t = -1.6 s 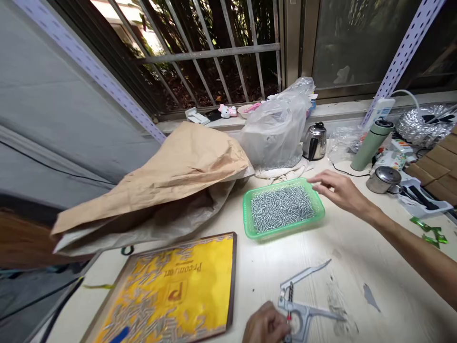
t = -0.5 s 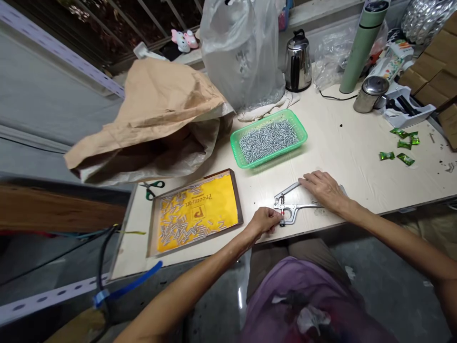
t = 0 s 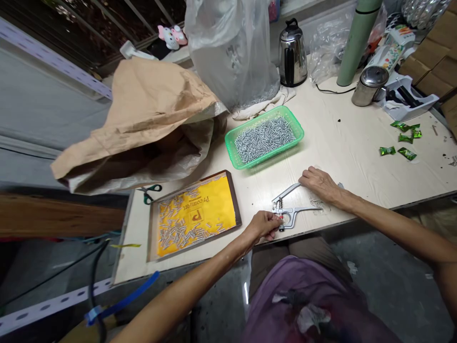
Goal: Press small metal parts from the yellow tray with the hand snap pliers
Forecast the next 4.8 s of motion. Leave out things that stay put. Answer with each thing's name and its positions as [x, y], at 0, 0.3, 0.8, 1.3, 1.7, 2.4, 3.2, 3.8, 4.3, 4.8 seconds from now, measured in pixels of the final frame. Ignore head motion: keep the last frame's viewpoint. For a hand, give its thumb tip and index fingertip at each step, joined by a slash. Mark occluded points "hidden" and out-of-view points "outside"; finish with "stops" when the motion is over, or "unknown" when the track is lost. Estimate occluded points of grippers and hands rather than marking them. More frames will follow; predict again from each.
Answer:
silver hand snap pliers: [289, 208] [289, 209] [291, 209] [300, 202] [297, 197] [276, 203] [277, 205] [275, 204] [274, 212] [276, 209]
small metal pin: hidden hidden hidden hidden hidden hidden hidden hidden [260, 224] [266, 216]
left hand: [288, 220]/[280, 225] [287, 221]/[280, 226] [282, 216]/[279, 216] [299, 211]/[299, 201] [295, 205]/[296, 195] [298, 234]/[299, 217] [217, 225]/[219, 228] [221, 223]/[225, 218] [262, 226]/[261, 222] [269, 214]/[265, 219]
right hand: [305, 180]/[304, 185] [305, 214]/[298, 185] [309, 213]/[306, 200] [309, 210]/[307, 200] [304, 205]/[302, 195] [299, 180]/[299, 182] [289, 201]/[289, 202] [269, 209]/[270, 212] [257, 189]/[262, 192] [285, 203]/[284, 198]

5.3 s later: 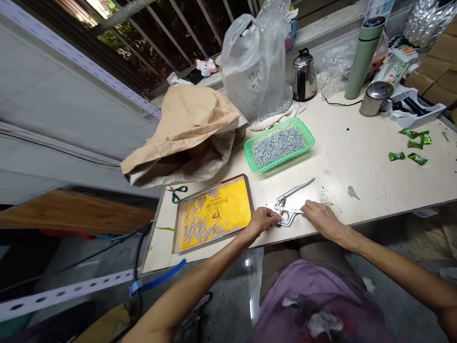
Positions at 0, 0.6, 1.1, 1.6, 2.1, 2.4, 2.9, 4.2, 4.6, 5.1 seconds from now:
silver hand snap pliers: [290, 209] [290, 208] [290, 209] [301, 207] [307, 207] [305, 202] [287, 209] [286, 212] [295, 209] [297, 208]
small metal pin: hidden hidden hidden hidden hidden hidden hidden [254, 215] [286, 217] [288, 220]
left hand: [282, 216]/[278, 223] [288, 221]/[279, 223] [289, 221]/[276, 224] [301, 216]/[302, 198] [310, 211]/[304, 207] [308, 208]/[305, 199] [322, 228]/[322, 213] [252, 216]/[255, 217] [290, 213]/[283, 223] [294, 218]/[285, 224]
right hand: [307, 212]/[305, 216] [303, 214]/[298, 189] [307, 212]/[302, 192] [309, 215]/[306, 200] [313, 209]/[313, 209] [313, 207]/[309, 197] [305, 183]/[305, 183] [302, 214]/[299, 213] [310, 210]/[309, 213] [309, 212]/[307, 214]

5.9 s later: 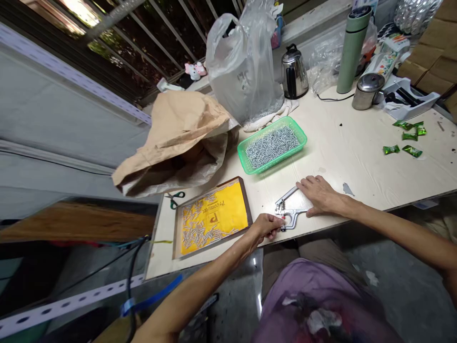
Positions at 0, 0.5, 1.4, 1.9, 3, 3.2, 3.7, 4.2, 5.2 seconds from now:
silver hand snap pliers: [291, 209] [294, 208] [304, 198] [286, 205] [272, 211] [278, 209] [288, 207] [288, 207] [292, 203]
small metal pin: hidden hidden hidden hidden hidden [244, 214] [282, 216] [280, 216] hidden
left hand: [291, 220]/[283, 225] [290, 215]/[287, 207] [304, 200]/[303, 199] [323, 230]/[322, 210] [214, 221]/[219, 225] [241, 214]/[245, 216] [286, 212]/[281, 220] [284, 215]/[278, 222] [294, 211]/[292, 197]
right hand: [306, 214]/[296, 185] [306, 210]/[305, 199] [312, 198]/[309, 198] [307, 179]/[307, 179] [251, 159]/[247, 159] [285, 207]/[285, 201] [308, 209]/[303, 212] [309, 211]/[302, 213] [304, 208]/[300, 196]

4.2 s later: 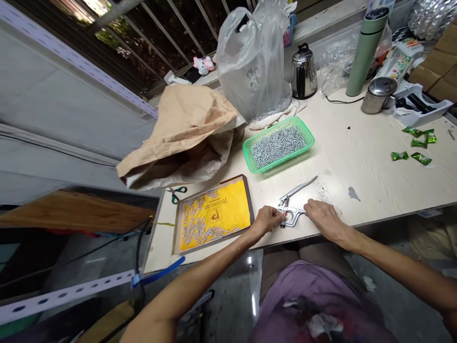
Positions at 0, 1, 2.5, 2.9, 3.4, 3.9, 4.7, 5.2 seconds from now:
silver hand snap pliers: [293, 209] [297, 204] [287, 214] [292, 202] [281, 218] [287, 214] [291, 212] [291, 213]
left hand: [287, 216]/[281, 223] [298, 213]/[296, 199] [328, 239]/[325, 218] [330, 242]/[323, 219] [239, 218]/[243, 221] [228, 227]/[230, 232] [280, 217]/[279, 219] [282, 221]/[280, 225]
right hand: [313, 213]/[305, 215] [307, 210]/[304, 198] [295, 197]/[293, 197] [268, 221]/[272, 225] [266, 160]/[257, 152] [304, 214]/[302, 217] [305, 218]/[304, 218] [305, 220]/[303, 218]

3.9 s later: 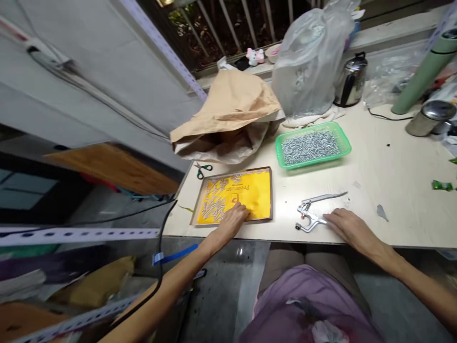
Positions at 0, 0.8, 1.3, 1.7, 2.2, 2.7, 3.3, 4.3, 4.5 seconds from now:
silver hand snap pliers: [313, 215] [315, 215] [316, 215] [316, 214] [319, 214] [338, 217] [338, 215] [311, 212] [307, 217]
left hand: [247, 213]/[248, 219] [301, 217]/[298, 219] [302, 221]/[299, 225] [301, 221]/[299, 225] [312, 219]/[310, 211] [330, 226]/[337, 210] [331, 219]/[331, 212] [345, 251]/[344, 229] [345, 250]/[347, 232]
right hand: [329, 220]/[325, 222] [326, 224]/[325, 224] [325, 227]/[324, 224] [325, 228]/[324, 195] [326, 223]/[323, 200] [337, 228]/[335, 212] [337, 218]/[335, 212] [296, 218]/[297, 222] [288, 203]/[282, 207]

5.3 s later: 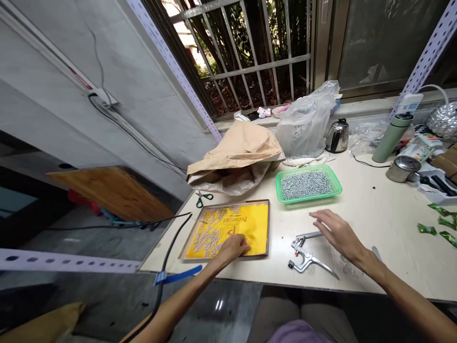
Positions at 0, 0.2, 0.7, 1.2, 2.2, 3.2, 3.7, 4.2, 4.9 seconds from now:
silver hand snap pliers: [306, 255] [306, 257] [308, 253] [307, 252] [308, 254] [327, 252] [305, 256] [301, 257] [297, 254]
small metal pin: hidden hidden [266, 246] [294, 259] [292, 262] hidden hidden hidden hidden
left hand: [244, 249]/[243, 249] [239, 246]/[242, 246] [266, 249]/[265, 249] [298, 256]/[293, 260] [296, 261]/[288, 267] [328, 257]/[320, 262] [330, 285]/[335, 273] [327, 319]/[328, 305] [231, 214]/[233, 217]
right hand: [317, 222]/[307, 216] [324, 238]/[315, 237] [327, 257]/[318, 254] [317, 263]/[314, 255] [320, 264]/[315, 237] [329, 258]/[331, 263] [336, 241]/[335, 244] [287, 260]/[291, 264] [296, 192]/[293, 188]

